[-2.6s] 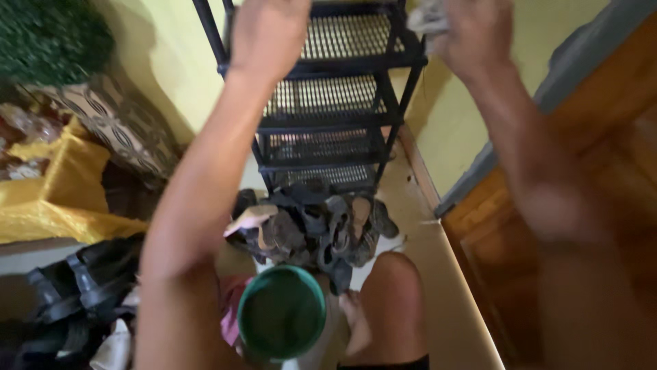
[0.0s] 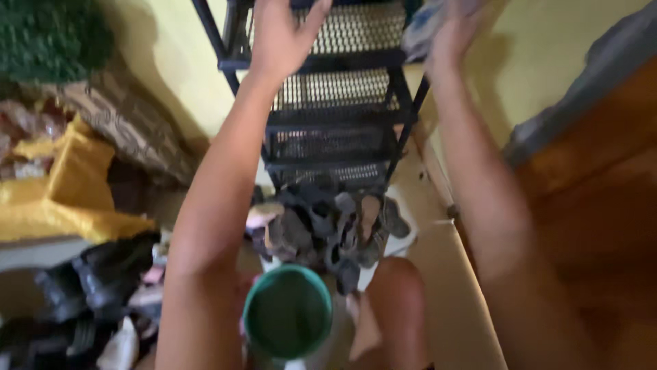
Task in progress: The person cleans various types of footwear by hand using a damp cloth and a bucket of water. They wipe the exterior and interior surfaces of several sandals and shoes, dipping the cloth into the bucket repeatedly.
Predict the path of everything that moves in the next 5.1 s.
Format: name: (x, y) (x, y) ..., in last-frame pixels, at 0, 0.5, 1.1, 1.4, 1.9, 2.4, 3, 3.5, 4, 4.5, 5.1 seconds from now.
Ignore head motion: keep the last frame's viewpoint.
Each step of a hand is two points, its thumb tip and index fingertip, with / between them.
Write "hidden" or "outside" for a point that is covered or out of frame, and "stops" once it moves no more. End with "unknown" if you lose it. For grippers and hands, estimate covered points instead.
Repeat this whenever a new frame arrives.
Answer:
small grey-blue cleaning cloth: (421, 33) (275, 205) (296, 273) (291, 292) (295, 308) (289, 305) (288, 324) (281, 318) (290, 324) (293, 320) (295, 331)
right hand: (444, 6)/(450, 5) (268, 190)/(273, 188) (292, 271)/(302, 263) (300, 303)/(296, 292) (302, 323)/(297, 300) (293, 306)/(291, 301) (299, 321)/(306, 314) (290, 330)/(282, 313) (293, 330)/(293, 328) (297, 323)/(294, 315) (294, 338)/(287, 319)

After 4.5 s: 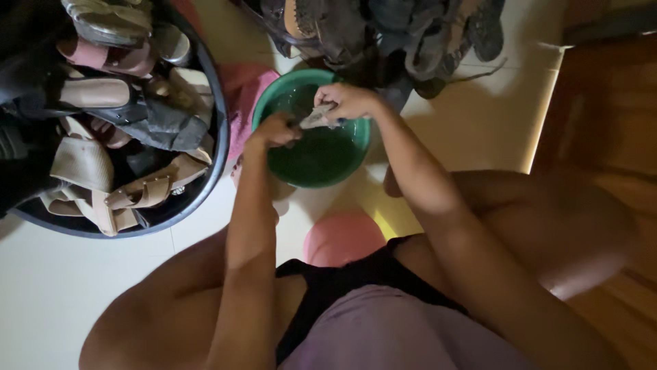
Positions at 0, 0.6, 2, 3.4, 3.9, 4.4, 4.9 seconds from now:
small grey-blue cleaning cloth: (316, 116) (315, 128) (305, 136) (315, 151) (312, 151) (319, 141) (318, 151)
left hand: (301, 138)/(300, 127) (320, 131)/(310, 113) (295, 121)/(299, 118) (323, 134)/(321, 124) (299, 122)/(313, 127) (327, 135)/(318, 122) (345, 170)/(324, 112)
right hand: (324, 121)/(319, 110) (315, 136)/(308, 114) (311, 120)/(304, 114) (305, 121)/(310, 144) (306, 117)/(296, 132) (316, 105)/(306, 120) (308, 132)/(315, 152)

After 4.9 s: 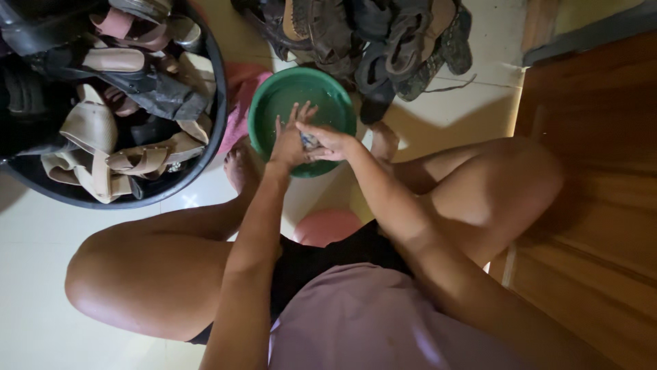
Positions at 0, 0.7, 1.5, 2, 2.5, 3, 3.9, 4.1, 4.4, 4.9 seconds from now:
small grey-blue cleaning cloth: (308, 141) (303, 130) (299, 135) (300, 139) (311, 141) (319, 142) (313, 142) (309, 143) (309, 133) outside
left hand: (331, 158)/(316, 105) (319, 121)/(319, 123) (288, 117)/(300, 116) (288, 122)/(301, 121) (294, 119)/(280, 107) (286, 121)/(286, 119) (257, 234)/(250, 223) (257, 242)/(255, 225) (265, 238)/(261, 227) (263, 242)/(251, 230)
right hand: (301, 123)/(305, 144) (300, 114)/(307, 140) (293, 116)/(287, 129) (295, 128)/(293, 139) (301, 138)/(312, 132) (310, 143)/(318, 136) (306, 147)/(305, 137) (304, 147)/(304, 134) (303, 138)/(305, 117) outside

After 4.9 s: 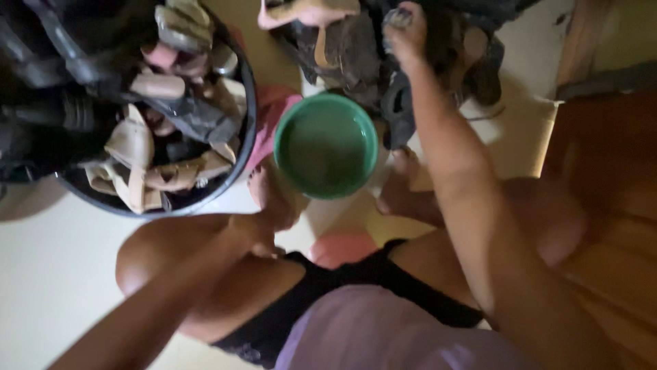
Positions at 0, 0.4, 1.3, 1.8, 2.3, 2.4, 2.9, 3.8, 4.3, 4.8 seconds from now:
small grey-blue cleaning cloth: (396, 23) (404, 11) (412, 51) (381, 90) (354, 58) (374, 33) (377, 41) outside (334, 116) (337, 86)
black sandal with gold buckles: hidden hidden (362, 20) (332, 62) (355, 74) (359, 77) (362, 79) (365, 83) (363, 67) (357, 67)
left hand: (280, 258)/(270, 245) (277, 264)/(270, 252) (339, 150)/(305, 116) (354, 140)/(337, 101) (351, 158)/(324, 111) (350, 165)/(331, 116) (348, 170)/(328, 116) (347, 168)/(323, 115) (341, 158)/(325, 111) (344, 152)/(328, 113)
right hand: (386, 27)/(396, 8) (392, 16)/outside (411, 23)/(409, 29) (388, 63)/(381, 65) (357, 77)/(349, 57) (370, 45)/(371, 27) (376, 56)/(381, 43) (414, 11)/(427, 7) (339, 121)/(341, 105) (338, 92)/(336, 87)

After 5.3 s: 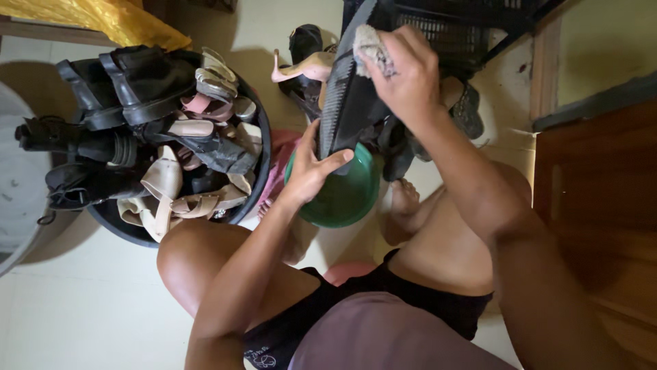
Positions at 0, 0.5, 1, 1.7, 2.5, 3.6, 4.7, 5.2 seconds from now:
small grey-blue cleaning cloth: (372, 50) (358, 83) (321, 132) (317, 127) (333, 148) (317, 142) (339, 138) (335, 138)
black sandal with gold buckles: (351, 84) (349, 68) (327, 64) (321, 64) (307, 77) (264, 71) (271, 81) (276, 78)
left hand: (348, 154)/(322, 116) (350, 156)/(324, 113) (282, 107)/(320, 105) (298, 96)/(327, 102) (291, 92)/(328, 97) (269, 99)/(306, 94) (251, 99)/(305, 90) (273, 104)/(322, 98)
right hand: (359, 53)/(369, 39) (349, 92)/(359, 78) (318, 143)/(321, 125) (327, 137)/(314, 117) (338, 155)/(331, 144) (320, 145)/(317, 129) (337, 150)/(338, 121) (325, 146)/(326, 135)

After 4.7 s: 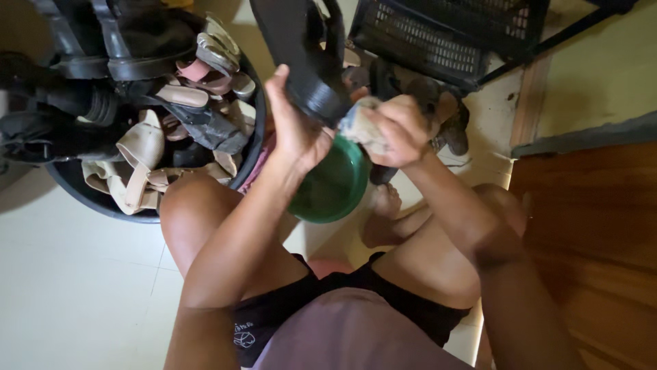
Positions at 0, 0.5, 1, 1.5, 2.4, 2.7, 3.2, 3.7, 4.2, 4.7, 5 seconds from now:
small grey-blue cleaning cloth: (362, 123) (357, 123) (376, 118) (367, 122) (361, 126) (385, 106) (345, 145) (390, 119) (433, 77) (397, 108) (390, 101)
black sandal with gold buckles: (303, 53) (307, 52) (302, 50) (316, 53) (385, 84) (386, 72) (390, 79) (384, 87) (380, 81) stops
left hand: (279, 67)/(335, 70) (299, 77)/(347, 81) (281, 71)/(330, 65) (289, 74)/(352, 73) (365, 136)/(362, 101) (352, 128)/(341, 120) (355, 135)/(351, 118) (343, 134)/(338, 124) (336, 141)/(325, 125) stops
right hand: (356, 136)/(365, 106) (344, 130)/(351, 117) (374, 123)/(378, 108) (366, 125)/(375, 116) (361, 132)/(364, 115) (375, 104)/(391, 89) (346, 144)/(355, 130) (376, 118)/(392, 113) (418, 87)/(427, 80) (392, 105)/(397, 106) (390, 100)/(393, 99)

